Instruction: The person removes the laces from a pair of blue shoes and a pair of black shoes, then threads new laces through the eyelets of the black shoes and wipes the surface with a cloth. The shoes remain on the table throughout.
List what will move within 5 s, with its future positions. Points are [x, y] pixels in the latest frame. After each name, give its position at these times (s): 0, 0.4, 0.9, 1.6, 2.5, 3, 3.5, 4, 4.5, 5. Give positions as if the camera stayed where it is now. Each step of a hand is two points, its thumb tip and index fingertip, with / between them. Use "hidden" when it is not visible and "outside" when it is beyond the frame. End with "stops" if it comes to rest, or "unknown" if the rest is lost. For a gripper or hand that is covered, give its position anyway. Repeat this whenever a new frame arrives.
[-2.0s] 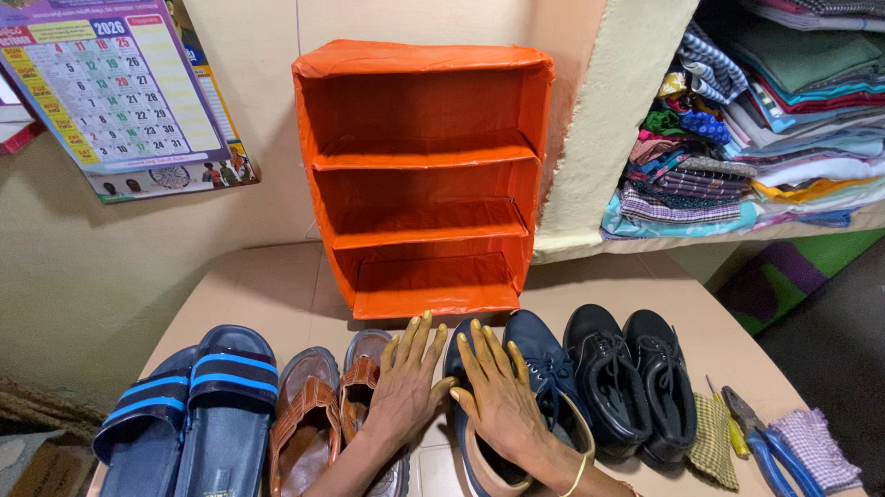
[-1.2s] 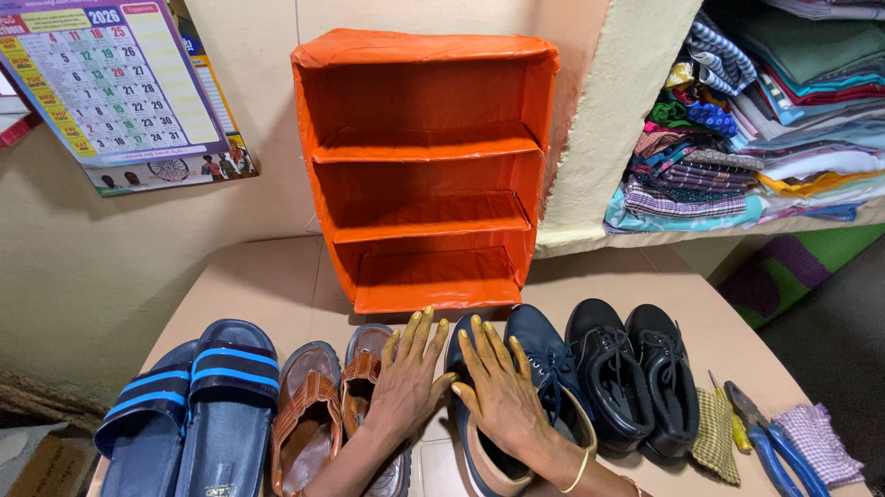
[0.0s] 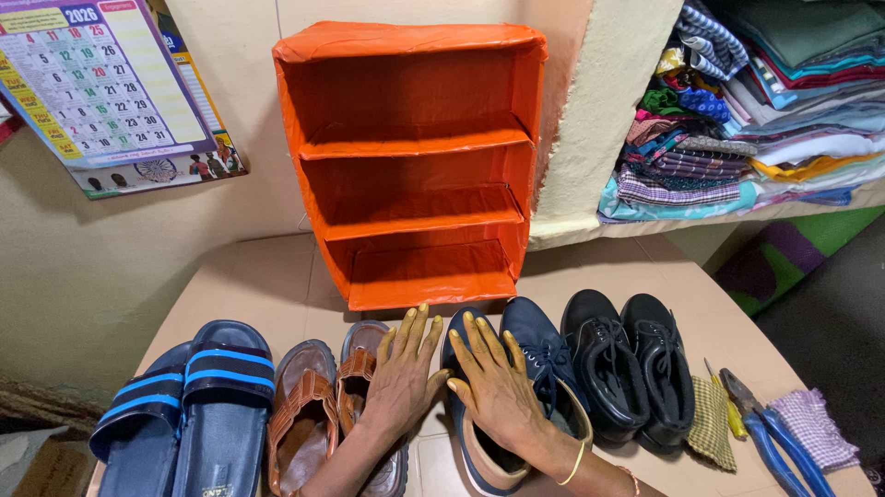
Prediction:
navy blue shoelace: hidden hidden [481, 377] [481, 377] [486, 386] [503, 390] [503, 417] [497, 419] [495, 406] [506, 394]
left hand: [450, 373]/[435, 319] [450, 373]/[435, 320] [450, 379]/[448, 338] [459, 392]/[478, 362] [461, 386]/[472, 368] [472, 396]/[471, 369] [488, 438]/[483, 380] [484, 435]/[490, 385] [482, 427]/[486, 376] [483, 428]/[486, 383]
right hand: [452, 383]/[456, 334] [452, 384]/[456, 335] [470, 388]/[466, 333] [507, 379]/[491, 357] [495, 396]/[492, 386] [637, 422]/[637, 430] [622, 475]/[620, 491] [608, 486]/[603, 491] [514, 396]/[504, 387] [549, 353]/[545, 344]

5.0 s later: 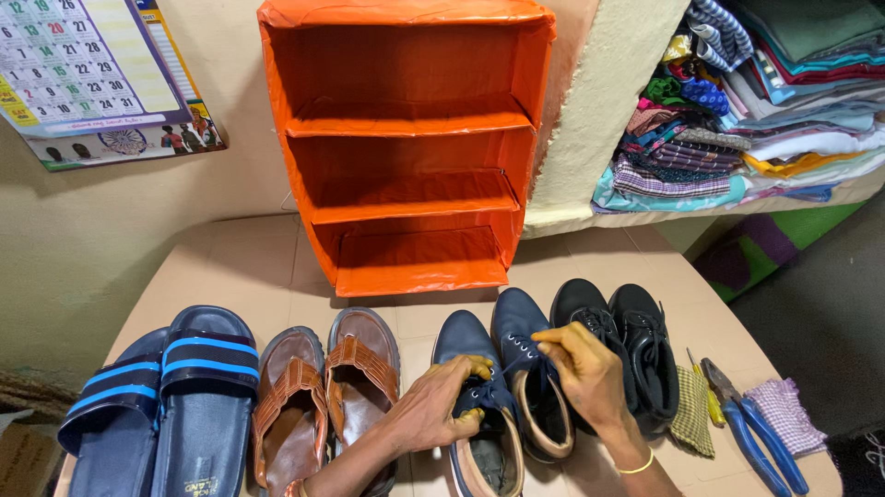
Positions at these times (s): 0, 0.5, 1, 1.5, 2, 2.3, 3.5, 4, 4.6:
navy blue shoe with tan collar: [477, 406] [477, 407] [475, 409] [475, 407] [474, 409] [473, 409] [457, 410] [459, 415] [459, 417]
navy blue shoelace: [501, 387] [513, 381] [481, 396] [508, 372] [515, 379] [484, 385] [441, 380] [426, 376] [455, 399]
left hand: [477, 421]/[480, 375] [478, 417]/[475, 385] [477, 401]/[476, 392] [470, 391]/[468, 384] [481, 404]/[474, 398] [475, 394]/[472, 387] [389, 333]/[387, 320] [357, 313]/[359, 297] [436, 416]/[439, 350]
right hand: [544, 346]/[540, 336] [604, 315]/[611, 294] [491, 405]/[501, 397] [563, 334]/[553, 337] [620, 313]/[616, 300] [491, 396]/[482, 374] [483, 414]/[468, 370] [490, 395]/[470, 372] [469, 433]/[457, 381]

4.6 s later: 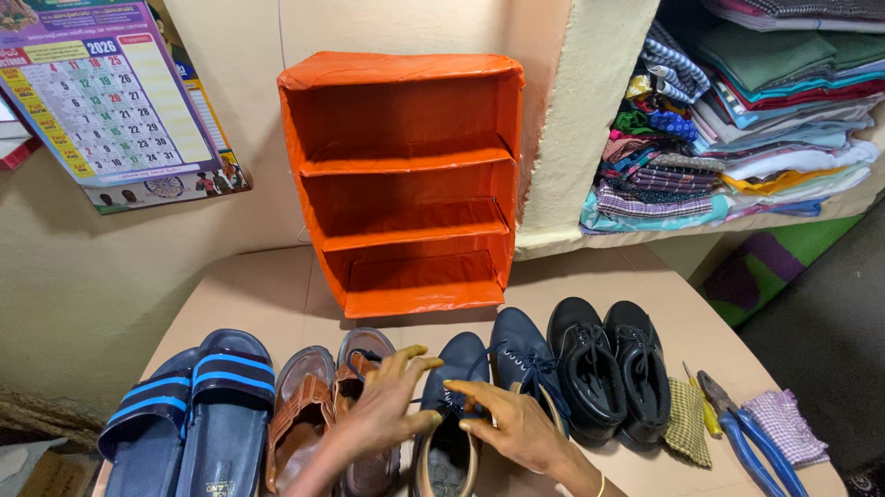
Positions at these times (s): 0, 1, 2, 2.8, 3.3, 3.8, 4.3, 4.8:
navy blue shoelace: [440, 402] [440, 402] [463, 390] [452, 401] [439, 398] [460, 384] [428, 380] [434, 386]
left hand: [433, 418]/[436, 358] [423, 403]/[443, 351] [456, 378]/[452, 375] [459, 384]/[479, 365] [421, 398]/[415, 382] [420, 394]/[419, 387] [421, 395]/[419, 394] [426, 395]/[429, 396]
right hand: [462, 431]/[451, 385] [485, 425]/[461, 371] [475, 413]/[480, 375] [451, 429]/[463, 412] [460, 419]/[457, 410] [537, 378]/[526, 371] [435, 394]/[425, 377] [447, 402]/[441, 400]

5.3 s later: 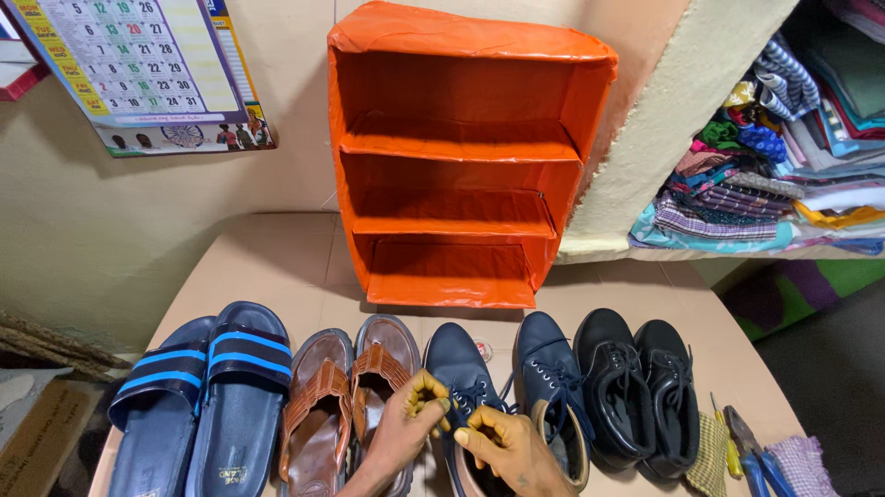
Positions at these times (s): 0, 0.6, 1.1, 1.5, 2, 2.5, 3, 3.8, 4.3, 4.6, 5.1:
navy blue shoe with tan collar: [465, 411] [465, 411] [467, 418] [469, 422] [489, 429] stops
navy blue shoelace: [467, 400] [471, 399] [441, 404] [472, 407] [520, 415] [545, 398] [632, 381] [508, 412] [509, 417] [543, 410] [505, 412]
left hand: [445, 403]/[444, 402] [421, 394]/[426, 383] [366, 420]/[373, 402] [468, 442]/[460, 386] [471, 444]/[468, 398] [467, 439]/[463, 396] [467, 441]/[467, 407] [473, 396]/[474, 390] [474, 416]/[481, 420] [467, 437]/[469, 439] [473, 441]/[474, 424]
right hand: [466, 437]/[475, 447] [518, 395]/[512, 382] [512, 407]/[502, 392] [499, 427]/[501, 417] [611, 407]/[570, 394] [642, 382]/[633, 364] [693, 368]/[708, 345] [504, 453]/[517, 407] [508, 447]/[521, 403] [501, 428]/[498, 413] [498, 424]/[501, 416]

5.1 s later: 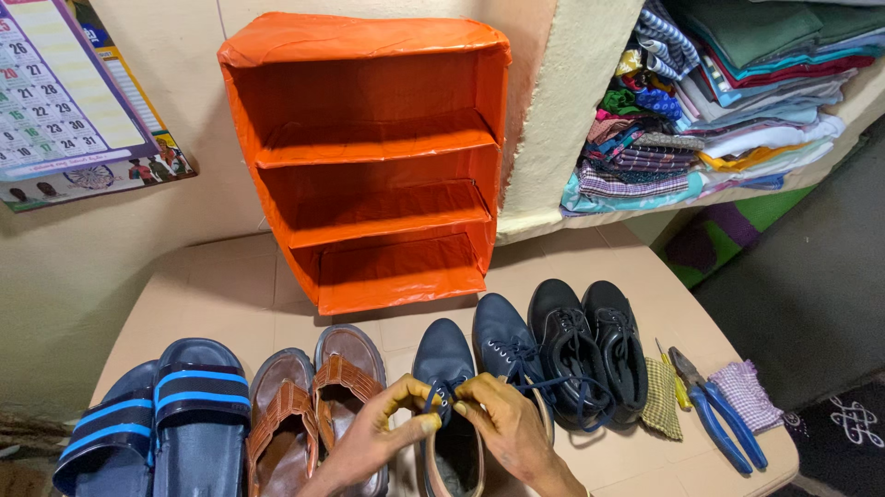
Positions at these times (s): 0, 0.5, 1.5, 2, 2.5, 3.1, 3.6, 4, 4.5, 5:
navy blue shoelace: [463, 392] [452, 401] [457, 393] [457, 393] [451, 392] [479, 389] [518, 403] [448, 391] [326, 363] [351, 422]
left hand: [435, 426]/[435, 410] [446, 429]/[450, 402] [425, 410]/[441, 368] [429, 409]/[442, 382] [431, 405]/[426, 362] [421, 404]/[430, 368] [433, 406]/[444, 384] [434, 381]/[424, 371] [262, 322]/[247, 300] [370, 416]/[354, 357]
right hand: [456, 405]/[459, 397] [443, 444]/[427, 421] [487, 411]/[483, 373] [481, 413]/[476, 375] [448, 396]/[447, 384] [550, 353]/[532, 340] [601, 335]/[620, 309] [465, 422]/[469, 387] [485, 414]/[482, 383] [460, 397]/[454, 375]

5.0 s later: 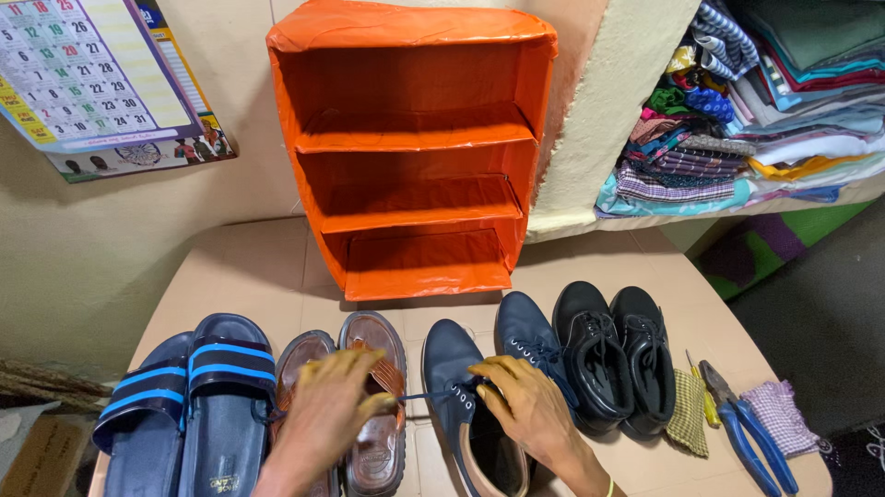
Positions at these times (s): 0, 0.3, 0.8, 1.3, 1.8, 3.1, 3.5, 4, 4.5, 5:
navy blue shoe with tan collar: [467, 409] [466, 409] [461, 412] [445, 404] [445, 404] [451, 402] [455, 402] [454, 404] [453, 407] [493, 402]
navy blue shoelace: [404, 398] [404, 398] [461, 399] [548, 335] [561, 351] [204, 374] [311, 395] [301, 396] [275, 351] [710, 418]
left hand: [393, 402]/[381, 343] [480, 427]/[456, 362] [437, 400]/[433, 354] [418, 398]/[419, 358] [421, 394]/[442, 361] [33, 390]/[7, 387] [250, 351]/[252, 320] [387, 366]/[385, 363] [289, 327]/[294, 316] [542, 435]/[566, 396]
right hand: [483, 391]/[478, 370] [480, 387]/[476, 375] [507, 366]/[500, 382] [653, 318]/[652, 303] [646, 343]/[641, 365] [487, 415]/[487, 370] [486, 415]/[477, 367] [488, 416]/[480, 370] [468, 411]/[478, 362] [597, 405]/[584, 389]

